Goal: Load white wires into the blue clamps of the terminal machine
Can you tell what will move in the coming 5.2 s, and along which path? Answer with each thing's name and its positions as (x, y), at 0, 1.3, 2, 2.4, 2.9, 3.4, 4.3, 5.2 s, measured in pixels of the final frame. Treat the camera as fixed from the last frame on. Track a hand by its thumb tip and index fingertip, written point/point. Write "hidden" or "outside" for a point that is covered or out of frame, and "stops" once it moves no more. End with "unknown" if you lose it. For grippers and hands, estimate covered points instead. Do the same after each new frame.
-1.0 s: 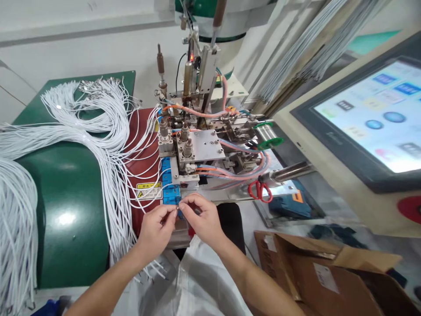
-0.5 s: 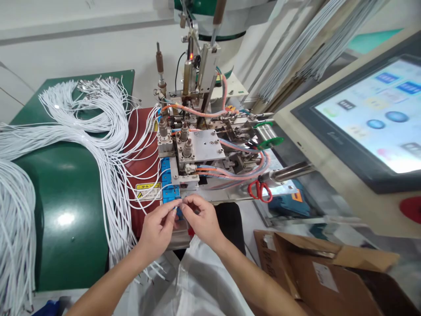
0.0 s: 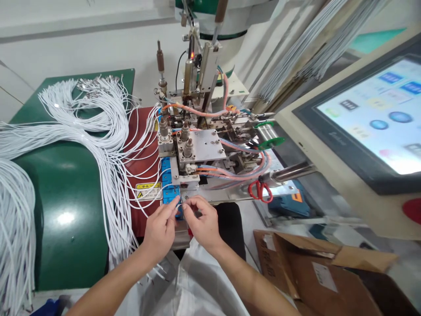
white wire: (145, 213) (171, 203) (171, 203) (169, 199) (159, 192) stops
white wire: hidden hidden hidden hidden hidden (147, 263) (139, 228) (140, 228)
left hand: (173, 211)/(178, 197) (166, 203)/(169, 204) (165, 205)/(171, 204) (163, 207)/(169, 200) (147, 246)/(143, 254) (140, 246)/(134, 254) (184, 216)/(188, 207) (179, 215)/(182, 213)
right hand: (186, 204)/(184, 210) (185, 200)/(185, 206) (184, 195)/(188, 208) (194, 189)/(191, 200) (204, 191)/(199, 204) (204, 198)/(202, 213) (194, 209)/(188, 208) (184, 207)/(184, 212)

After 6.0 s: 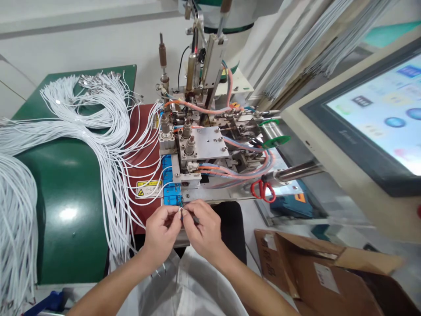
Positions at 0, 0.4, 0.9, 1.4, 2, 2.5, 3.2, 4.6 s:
white wire: (138, 221) (138, 222) (171, 201) (172, 201) (172, 201) (156, 191) stops
left hand: (178, 213)/(181, 212) (179, 214)/(180, 202) (163, 205)/(170, 203) (162, 202)/(170, 203) (162, 206)/(169, 204) (145, 243)/(151, 245) (181, 217)/(191, 203) (180, 209)/(185, 208)
right hand: (187, 210)/(183, 216) (186, 206)/(184, 213) (188, 198)/(186, 204) (188, 194)/(186, 203) (186, 191)/(190, 204) (212, 188)/(205, 202) (192, 212)/(186, 212) (186, 202)/(183, 205)

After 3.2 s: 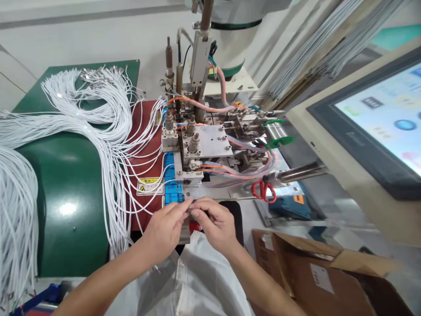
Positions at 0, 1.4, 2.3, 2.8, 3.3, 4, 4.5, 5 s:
white wire: (142, 209) (146, 204) (140, 209) (142, 210) (141, 212) (177, 199) (177, 199) (172, 192)
left hand: (183, 214)/(193, 201) (182, 206)/(186, 205) (179, 210)/(184, 207) (180, 209)/(186, 205) (180, 207)/(184, 203) (164, 201)/(172, 200) (161, 203)/(172, 203) (158, 210)/(167, 201)
right hand: (194, 209)/(188, 209) (189, 200)/(185, 203) (191, 203)/(188, 207) (191, 204)/(189, 209) (189, 202)/(187, 207) (189, 198)/(187, 203) (186, 192)/(187, 203) (199, 187)/(194, 194)

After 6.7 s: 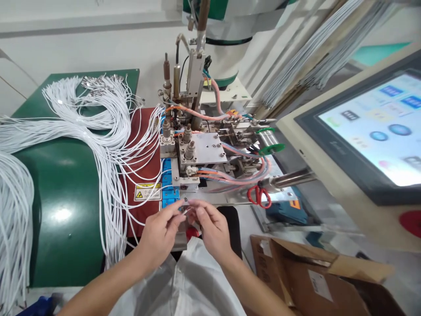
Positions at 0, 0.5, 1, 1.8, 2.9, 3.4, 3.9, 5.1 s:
white wire: (137, 222) (139, 221) (134, 225) (137, 221) (172, 203) (169, 195) (158, 191) (158, 191)
white wire: hidden hidden hidden hidden hidden hidden (148, 257) (137, 216)
left hand: (180, 216)/(185, 203) (179, 215)/(184, 215) (176, 222)/(178, 231) (178, 215)/(180, 202) (163, 204)/(169, 205) (159, 212)/(168, 204) (144, 242)/(141, 250) (183, 213)/(187, 217)
right hand: (195, 207)/(187, 204) (187, 211)/(184, 213) (184, 217)/(180, 224) (185, 209)/(183, 214) (182, 196)/(183, 206) (197, 190)/(193, 200) (205, 195)/(199, 208) (190, 211)/(186, 211)

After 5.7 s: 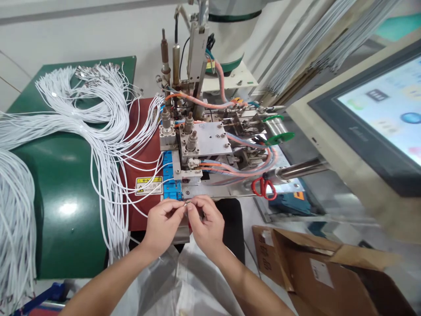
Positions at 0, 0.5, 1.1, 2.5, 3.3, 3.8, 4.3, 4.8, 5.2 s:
white wire: (139, 211) (131, 220) (138, 215) (173, 198) (174, 199) (158, 188) stops
white wire: hidden hidden hidden hidden hidden hidden (163, 246) (140, 217) (138, 217)
left hand: (184, 207)/(188, 206) (179, 212)/(183, 219) (181, 210)/(184, 209) (166, 199)/(170, 201) (165, 201)/(171, 201) (161, 204)/(166, 198) (149, 239)/(150, 243) (185, 216)/(193, 210) (184, 212)/(190, 212)
right hand: (191, 205)/(187, 208) (189, 207)/(185, 213) (187, 203)/(186, 209) (188, 197)/(186, 202) (186, 190)/(187, 203) (205, 192)/(198, 203) (211, 200)/(203, 211) (199, 208)/(194, 210) (194, 210)/(190, 212)

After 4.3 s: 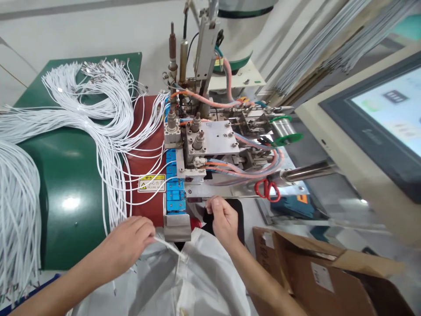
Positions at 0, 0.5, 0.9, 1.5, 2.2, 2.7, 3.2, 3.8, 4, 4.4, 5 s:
white wire: (164, 243) (143, 214) (141, 213) (141, 213) (145, 209) (138, 217) (140, 215) (177, 196) stops
left hand: (151, 235)/(152, 239) (188, 214)/(195, 208) (186, 210)/(193, 211) (185, 209)/(189, 209) (184, 207)/(188, 210) (183, 213)/(188, 219) (181, 208)/(185, 196) (169, 200)/(176, 198) (166, 197)/(174, 197) (166, 195)/(173, 196) (164, 198)/(172, 192)
right hand: (214, 199)/(205, 210) (202, 207)/(197, 208) (197, 208)/(192, 210) (194, 204)/(191, 207) (192, 202)/(190, 206) (193, 209)/(190, 214) (192, 203)/(190, 209) (192, 195)/(189, 200) (190, 195)/(188, 200) (189, 191)/(188, 198) (202, 185)/(198, 195)

